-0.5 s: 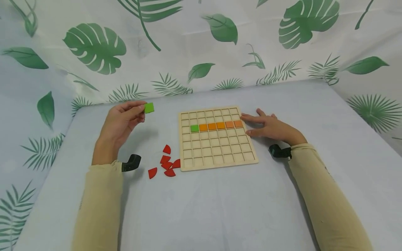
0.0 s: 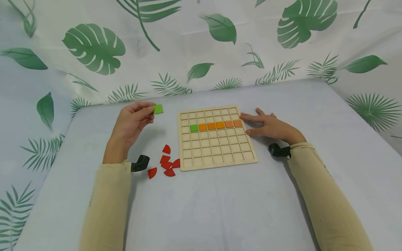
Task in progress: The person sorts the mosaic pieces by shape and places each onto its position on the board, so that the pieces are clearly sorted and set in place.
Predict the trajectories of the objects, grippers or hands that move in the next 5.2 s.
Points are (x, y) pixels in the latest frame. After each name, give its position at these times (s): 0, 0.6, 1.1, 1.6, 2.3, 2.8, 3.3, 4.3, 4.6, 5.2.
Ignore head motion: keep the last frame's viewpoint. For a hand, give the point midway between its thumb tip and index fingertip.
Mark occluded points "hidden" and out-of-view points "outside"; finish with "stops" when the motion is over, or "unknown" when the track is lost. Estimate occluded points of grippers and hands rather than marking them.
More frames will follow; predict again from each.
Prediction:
green square tile: (158, 109) (168, 111) (174, 115) (177, 120) (181, 124) (183, 127) stops
left hand: (162, 106) (172, 108) (177, 111) (181, 118) (185, 121) (187, 123) stops

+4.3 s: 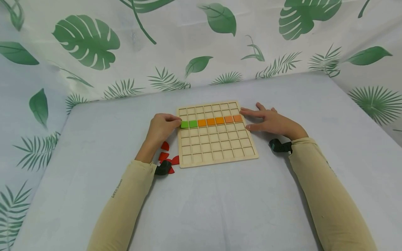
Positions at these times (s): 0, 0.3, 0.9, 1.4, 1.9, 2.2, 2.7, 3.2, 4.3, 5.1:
left hand: (188, 121) (187, 120) (186, 121) (183, 118) (176, 119) (175, 122) (174, 127) (175, 137) (172, 144) (168, 142)

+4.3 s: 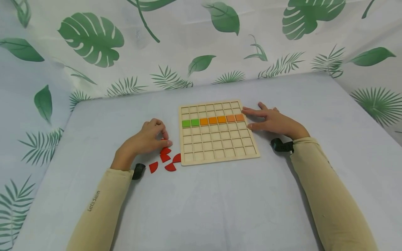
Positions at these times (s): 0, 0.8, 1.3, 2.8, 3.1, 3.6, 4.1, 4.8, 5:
red quarter-circle tile: (166, 142) (165, 139) (164, 135) (172, 118) (178, 113) (188, 106) (201, 100) (208, 97) (211, 98)
left hand: (175, 142) (171, 140) (170, 136) (177, 120) (183, 114) (193, 106) (205, 102) (213, 100) (216, 100)

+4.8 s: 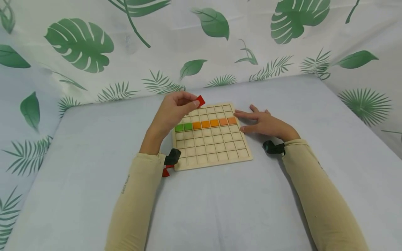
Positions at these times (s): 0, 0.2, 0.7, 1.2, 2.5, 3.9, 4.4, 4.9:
red quarter-circle tile: (200, 101) (203, 101) (210, 104) (215, 108) (235, 117) (236, 126) stops
left hand: (205, 103) (208, 103) (215, 106) (220, 110) (239, 117) (240, 125) stops

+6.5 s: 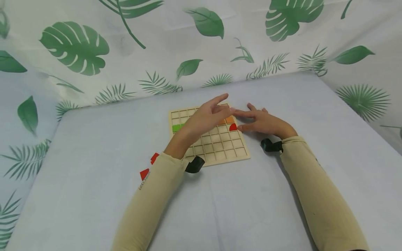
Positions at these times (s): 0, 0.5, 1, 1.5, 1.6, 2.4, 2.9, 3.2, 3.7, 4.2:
red quarter-circle tile: (155, 157) (155, 157) (155, 157) (155, 157) (155, 157) (155, 157) (155, 157) (155, 156) (151, 157) (146, 154)
left hand: (238, 101) (209, 104) (176, 112) (170, 123) (170, 126) (168, 147) (162, 156) (161, 158) (158, 159) (155, 157)

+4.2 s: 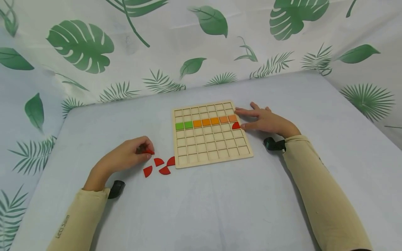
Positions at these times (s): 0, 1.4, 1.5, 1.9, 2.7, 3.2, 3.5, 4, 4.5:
red quarter-circle tile: (150, 151) (155, 141) (155, 141) (155, 139) (163, 124) (170, 114) (175, 107) (187, 94) (193, 77)
left hand: (158, 154) (159, 140) (160, 140) (162, 139) (168, 124) (175, 115) (179, 108) (190, 95) (195, 79)

